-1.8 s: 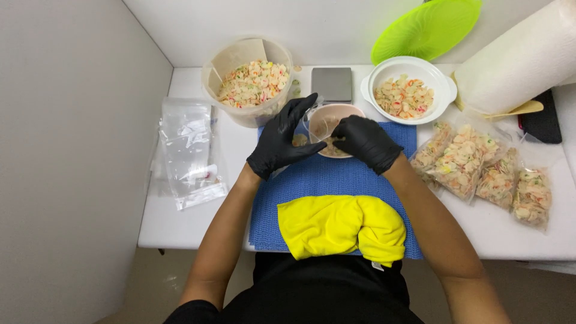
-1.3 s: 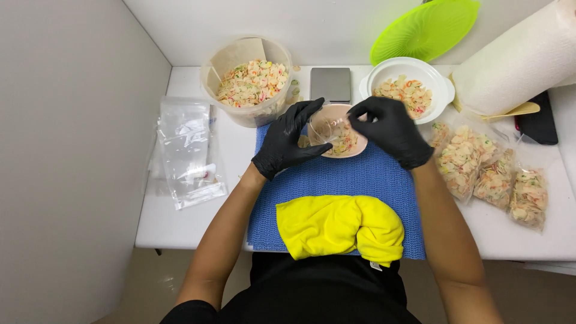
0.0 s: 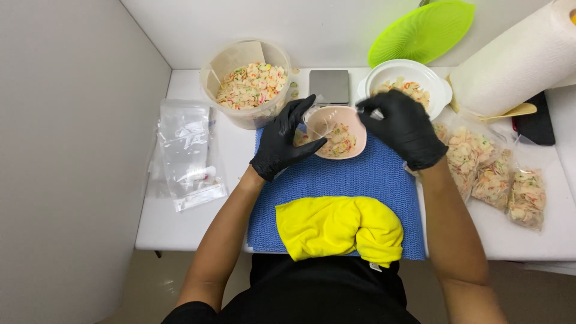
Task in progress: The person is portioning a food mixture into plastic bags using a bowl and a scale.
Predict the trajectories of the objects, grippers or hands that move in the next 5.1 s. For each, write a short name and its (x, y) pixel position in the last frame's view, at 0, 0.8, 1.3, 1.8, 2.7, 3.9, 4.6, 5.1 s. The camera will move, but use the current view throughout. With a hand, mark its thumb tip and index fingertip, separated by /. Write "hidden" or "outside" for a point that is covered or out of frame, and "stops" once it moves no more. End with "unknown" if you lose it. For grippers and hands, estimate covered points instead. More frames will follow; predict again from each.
left hand: (326, 143)/(314, 96) (331, 146)/(320, 99) (329, 142)/(317, 96) (330, 144)/(319, 97) (329, 145)/(320, 99) (318, 135)/(303, 90) (330, 144)/(320, 96) (322, 144)/(313, 93)
right hand: (355, 114)/(360, 107) (343, 115)/(346, 104) (334, 145)/(335, 137) (334, 116)/(334, 102) (336, 110)/(339, 96) (347, 105)/(347, 102) (342, 127)/(343, 118) (344, 144)/(349, 132)

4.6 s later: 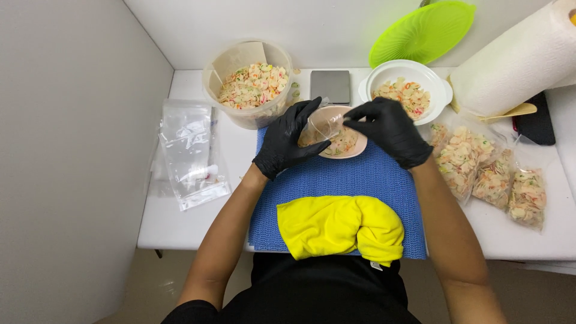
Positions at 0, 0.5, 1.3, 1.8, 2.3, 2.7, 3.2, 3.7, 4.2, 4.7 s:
clear plastic bag partly filled with food chips: (314, 133) (303, 134) (314, 132) (306, 131) (305, 130) (306, 130) (305, 130) (308, 131) (309, 131) (264, 135)
left hand: (331, 143)/(321, 95) (323, 143)/(314, 93) (328, 146)/(321, 99) (321, 143)/(310, 95) (323, 138)/(311, 92) (324, 138)/(314, 94) (323, 139)/(310, 90) (326, 139)/(314, 93) (326, 141)/(316, 94) (222, 98)/(254, 81)
right hand: (343, 127)/(344, 118) (345, 143)/(349, 132) (345, 120)/(346, 111) (349, 102)/(346, 93) (332, 139)/(332, 132) (333, 139)/(333, 132) (350, 99)/(352, 91) (331, 143)/(332, 136) (335, 112)/(338, 93) (328, 130)/(328, 120)

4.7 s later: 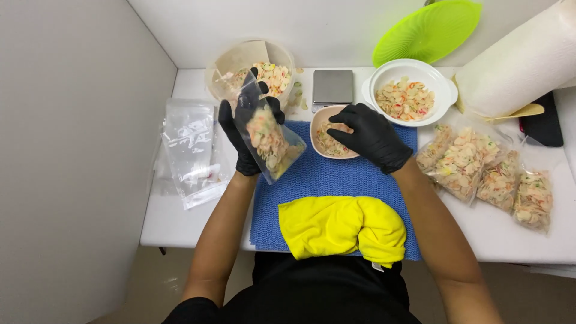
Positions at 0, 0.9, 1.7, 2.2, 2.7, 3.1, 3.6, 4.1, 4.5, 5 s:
clear plastic bag partly filled with food chips: (267, 135) (320, 133) stops
left hand: (226, 98)/(258, 80) (338, 147)/(332, 92) (337, 142)/(328, 94) (335, 139)/(328, 90) (339, 142)/(332, 90) stops
right hand: (331, 131)/(332, 120) (341, 131)/(342, 127) (340, 146)/(344, 137) (356, 103)/(361, 95) (337, 147)/(344, 137) (343, 133)/(346, 131) (347, 108)/(345, 101) (334, 137)/(348, 131) (342, 111)/(343, 100) (326, 142)/(333, 132)

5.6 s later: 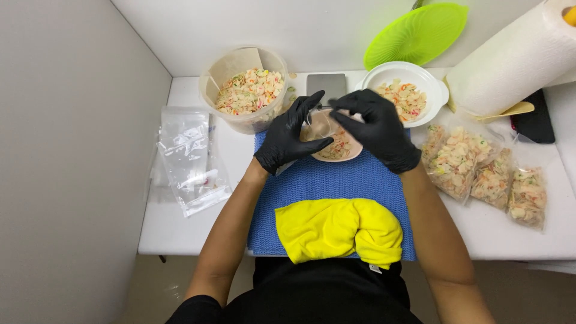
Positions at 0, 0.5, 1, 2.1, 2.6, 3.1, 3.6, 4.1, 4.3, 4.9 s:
right hand: (329, 114)/(330, 105) (333, 127)/(339, 122) (336, 144)/(337, 141) (326, 141)/(331, 133) (331, 150)/(328, 138) (343, 113)/(343, 106) (326, 151)/(327, 141) (344, 118)/(343, 113) (334, 113)/(331, 107) (323, 147)/(326, 135)

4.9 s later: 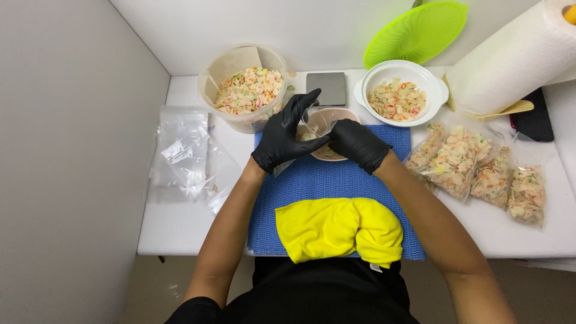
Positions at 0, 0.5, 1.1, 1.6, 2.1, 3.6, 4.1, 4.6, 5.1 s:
right hand: (323, 146)/(326, 134) (336, 110)/(335, 101) (324, 145)/(322, 139) (320, 136)/(326, 135) (327, 114)/(325, 104) (327, 152)/(324, 134) (332, 133)/(331, 128) (339, 101)/(343, 94) (324, 136)/(326, 132)

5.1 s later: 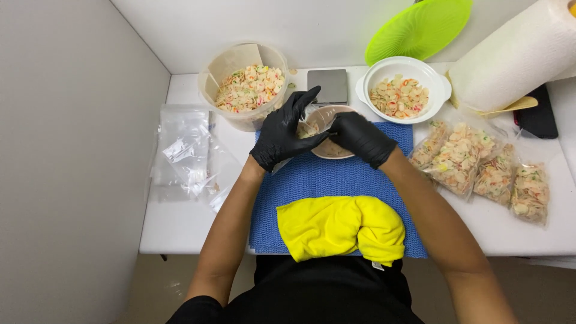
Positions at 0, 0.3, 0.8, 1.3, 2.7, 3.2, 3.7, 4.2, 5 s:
clear plastic bag partly filled with food chips: (306, 131) (306, 130) (305, 131) (293, 122) (306, 132) (308, 132) (300, 125) (306, 131) (302, 128)
left hand: (329, 135)/(319, 87) (327, 136)/(319, 88) (326, 136)/(319, 88) (314, 125)/(302, 75) (328, 138)/(322, 87) (329, 140)/(321, 90) (323, 129)/(311, 79) (327, 137)/(319, 89) (323, 133)/(313, 82)
right hand: (325, 135)/(327, 131) (336, 146)/(330, 134) (340, 127)/(335, 123) (337, 119)/(333, 110) (317, 145)/(315, 137) (344, 118)/(342, 111) (333, 139)/(331, 125) (333, 140)/(331, 133) (327, 136)/(324, 129)

